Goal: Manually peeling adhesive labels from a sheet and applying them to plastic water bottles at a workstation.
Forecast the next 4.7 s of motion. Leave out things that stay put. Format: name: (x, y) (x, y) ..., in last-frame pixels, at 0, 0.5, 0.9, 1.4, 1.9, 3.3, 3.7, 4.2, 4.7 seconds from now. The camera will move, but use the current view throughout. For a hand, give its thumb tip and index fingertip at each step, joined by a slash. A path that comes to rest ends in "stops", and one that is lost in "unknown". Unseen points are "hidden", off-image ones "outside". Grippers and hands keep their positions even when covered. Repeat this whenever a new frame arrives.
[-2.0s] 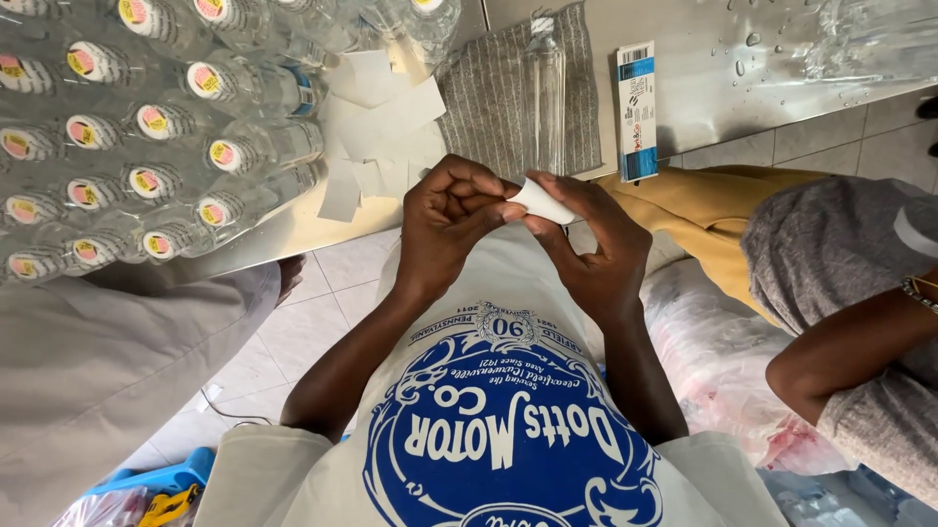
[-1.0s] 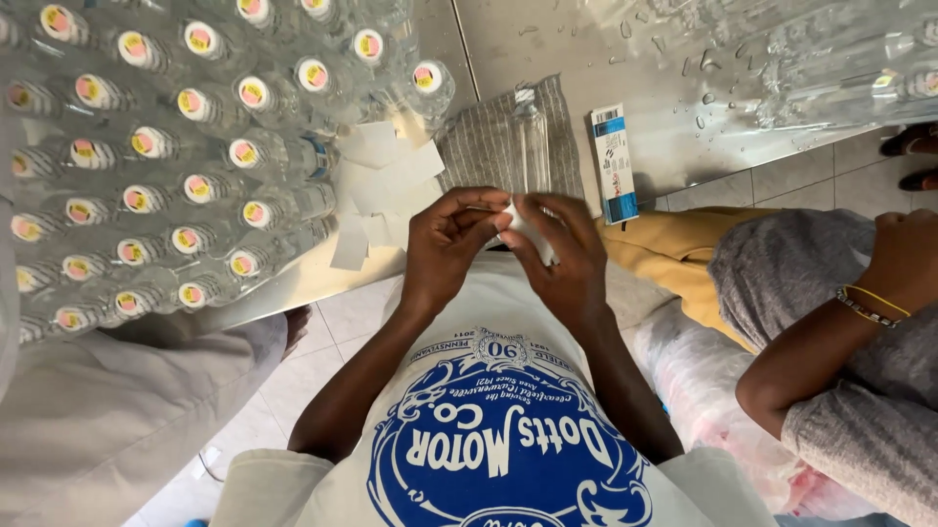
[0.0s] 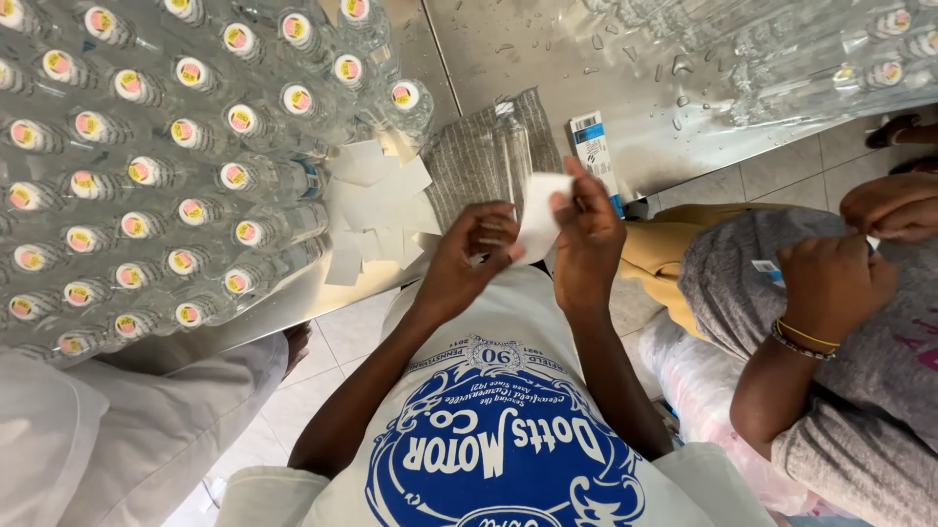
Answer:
blue and white adhesive label: (541, 214) (532, 190) (515, 229) (521, 224) (530, 238) (659, 195) (539, 211) (483, 186) (514, 208)
white backing paper strip: hidden hidden hidden hidden (486, 235) (380, 206) (382, 215) stops
left hand: (519, 251)/(507, 206) (481, 221)/(478, 204) (494, 237)/(490, 218) (482, 234)/(480, 222) (478, 218)/(461, 182) (324, 244)/(329, 223) (485, 256)/(475, 222) (466, 212)/(461, 204) (498, 212)/(493, 212)
right hand: (554, 197)/(564, 164) (546, 215)/(585, 186) (494, 239)/(507, 205) (542, 220)/(543, 211) (546, 222)/(556, 196) (709, 204)/(701, 196) (562, 207)/(560, 202) (522, 243)/(500, 242) (543, 205)/(541, 214)

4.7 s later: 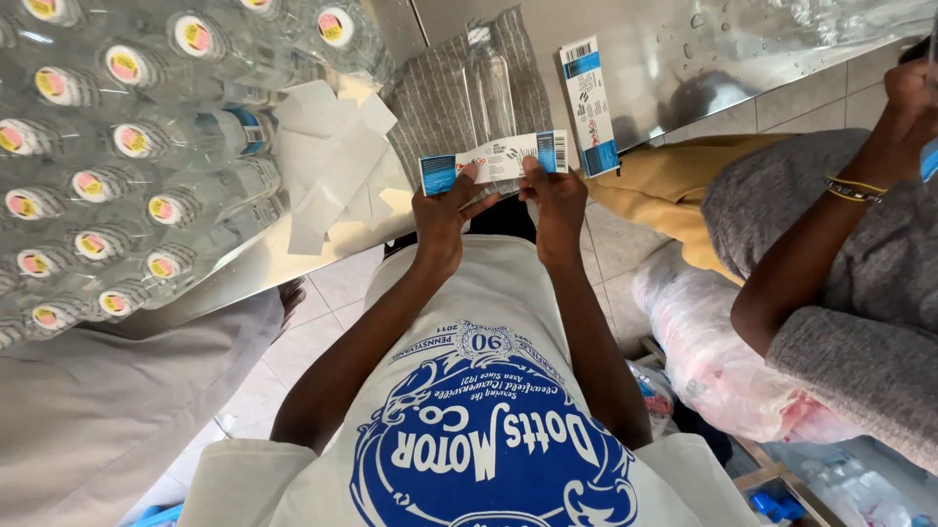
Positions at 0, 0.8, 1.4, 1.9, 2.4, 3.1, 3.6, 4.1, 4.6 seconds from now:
clear plastic water bottle: (491, 102) (491, 102) (491, 102) (487, 104) (462, 159) (426, 201) (525, 178) (470, 238) (400, 34)
blue and white adhesive label: (494, 161) (501, 165) (499, 165) (506, 157) (517, 169) (485, 215) (463, 149) (457, 208) (399, 46)
left hand: (474, 168)/(470, 166) (483, 163)/(477, 166) (483, 167)/(475, 172) (488, 170)/(479, 172) (450, 132)/(430, 101) (480, 190)/(451, 130) (488, 223)/(483, 196) (490, 213)/(451, 165) (322, 243)/(294, 253)
right hand: (527, 157)/(525, 167) (528, 158)/(528, 163) (525, 158)/(526, 163) (504, 178)/(537, 160) (511, 205)/(609, 137) (497, 233)/(493, 183) (520, 165)/(589, 124) (467, 254)/(498, 172) (408, 71)/outside

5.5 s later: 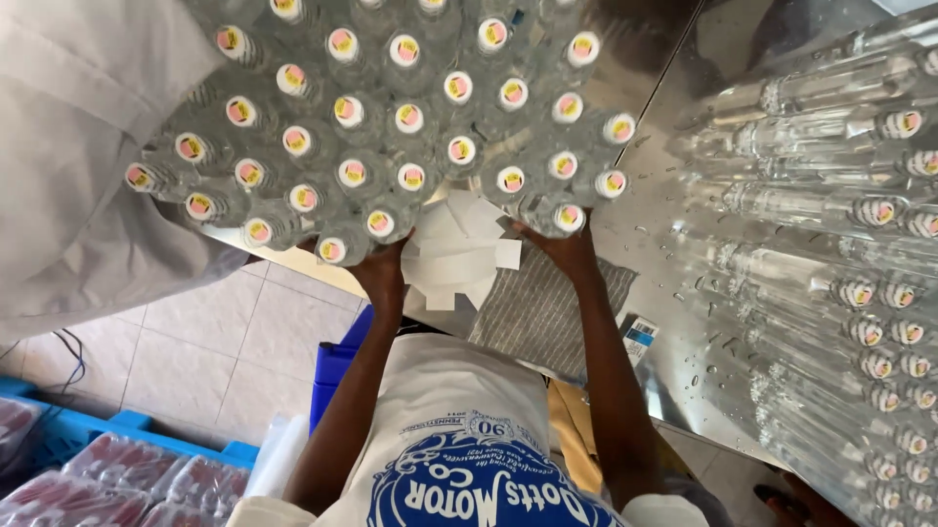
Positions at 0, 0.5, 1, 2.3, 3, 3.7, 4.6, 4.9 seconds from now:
clear plastic water bottle: (554, 212) (562, 148) hidden hidden hidden hidden hidden hidden
clear plastic water bottle: hidden hidden hidden hidden (747, 332) (578, 321) (590, 311) (590, 311)
blue and white adhesive label: hidden hidden hidden hidden hidden (631, 378) (600, 386) (607, 400)
left hand: (420, 227)/(348, 215) (423, 216)/(345, 217) (414, 220)/(320, 229) (521, 336)/(529, 312) (505, 326)/(511, 314) (511, 339)/(522, 326) (600, 371)/(615, 346) (603, 401)/(612, 382)
right hand: (514, 236)/(543, 206) (514, 163)/(538, 135) (496, 99)/(593, 32) (679, 335)/(702, 326) (725, 294)/(775, 329) (595, 306)/(613, 303) (626, 424)/(638, 414) (605, 422)/(648, 421)

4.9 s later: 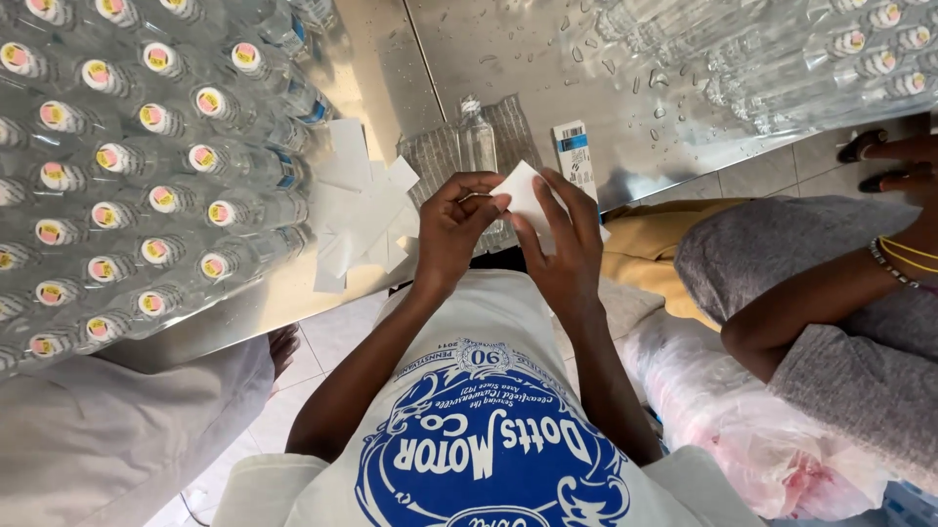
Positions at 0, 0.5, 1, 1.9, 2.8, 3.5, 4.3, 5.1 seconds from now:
blue and white adhesive label: (531, 202) (520, 213) (518, 216) (520, 249) (497, 246) (495, 236) (501, 211) (549, 192)
left hand: (504, 199)/(501, 180) (497, 212)/(495, 191) (497, 207)/(503, 200) (511, 218)/(516, 215) (497, 216)/(506, 206) (507, 215)/(500, 173) (500, 240)/(490, 198) (432, 154)/(448, 158)
right hand: (516, 213)/(537, 177) (506, 216)/(523, 187) (506, 218)/(512, 189) (526, 209)/(521, 211) (528, 217)/(523, 214) (531, 227)/(527, 222) (518, 218)/(517, 215) (594, 214)/(595, 212)

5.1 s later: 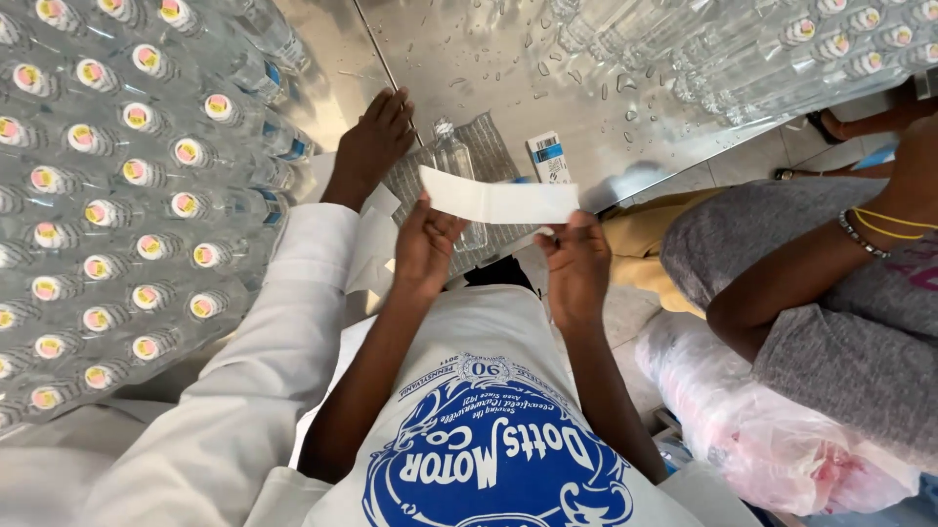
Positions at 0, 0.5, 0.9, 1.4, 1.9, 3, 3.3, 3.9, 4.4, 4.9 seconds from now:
blue and white adhesive label: (528, 203) (640, 181) (501, 209) (457, 211) (487, 270) (473, 226) (469, 228) (466, 227) (468, 226) (510, 230)
white backing paper strip: (454, 195) (356, 230) (354, 221) stops
left hand: (410, 178)/(426, 180) (313, 261)/(311, 258) (478, 264)/(459, 221) (432, 228)/(423, 219) (475, 256)/(452, 210) (463, 223)/(454, 239) (457, 220)/(452, 239) (458, 223)/(451, 240) (457, 227)/(451, 241) (462, 236)/(429, 168)
right hand: (569, 221)/(570, 219) (684, 192)/(663, 184) (532, 211)/(531, 212) (483, 256)/(468, 249) (515, 239)/(506, 233) (493, 223)/(498, 222) (486, 221)/(489, 220) (482, 220)/(486, 222) (471, 228)/(486, 215) (502, 254)/(526, 205)

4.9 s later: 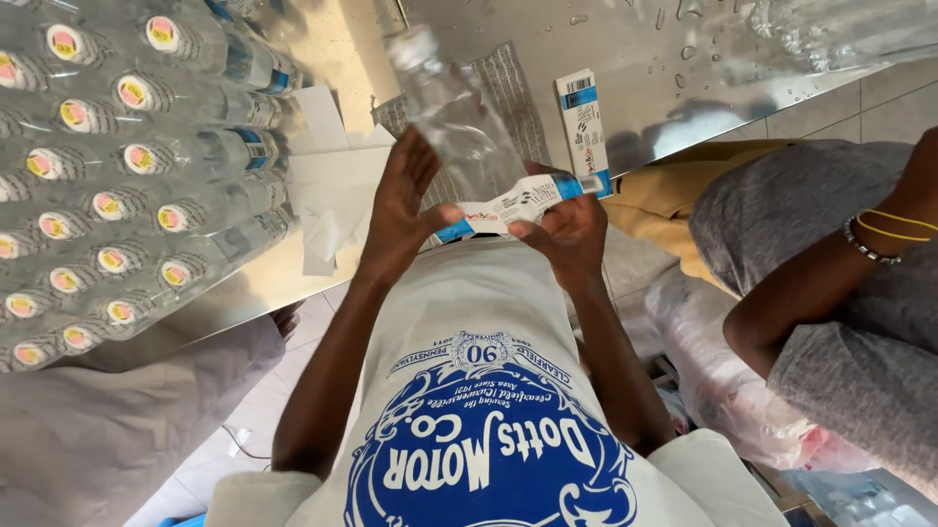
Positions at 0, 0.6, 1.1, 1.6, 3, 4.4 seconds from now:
clear plastic water bottle: (462, 129) (424, 164) (493, 177) (567, 187) hidden hidden
blue and white adhesive label: (520, 202) (482, 191) (479, 174) (475, 157) hidden hidden
left hand: (461, 215)/(429, 120) (479, 174)/(434, 128) (524, 213)/(467, 120) (488, 203)/(468, 156) (403, 201)/(389, 173) (387, 160)/(426, 141)
right hand: (510, 227)/(543, 169) (472, 219)/(488, 142) (473, 211)/(503, 144) (489, 200)/(560, 147) outside (409, 231)/(408, 184)

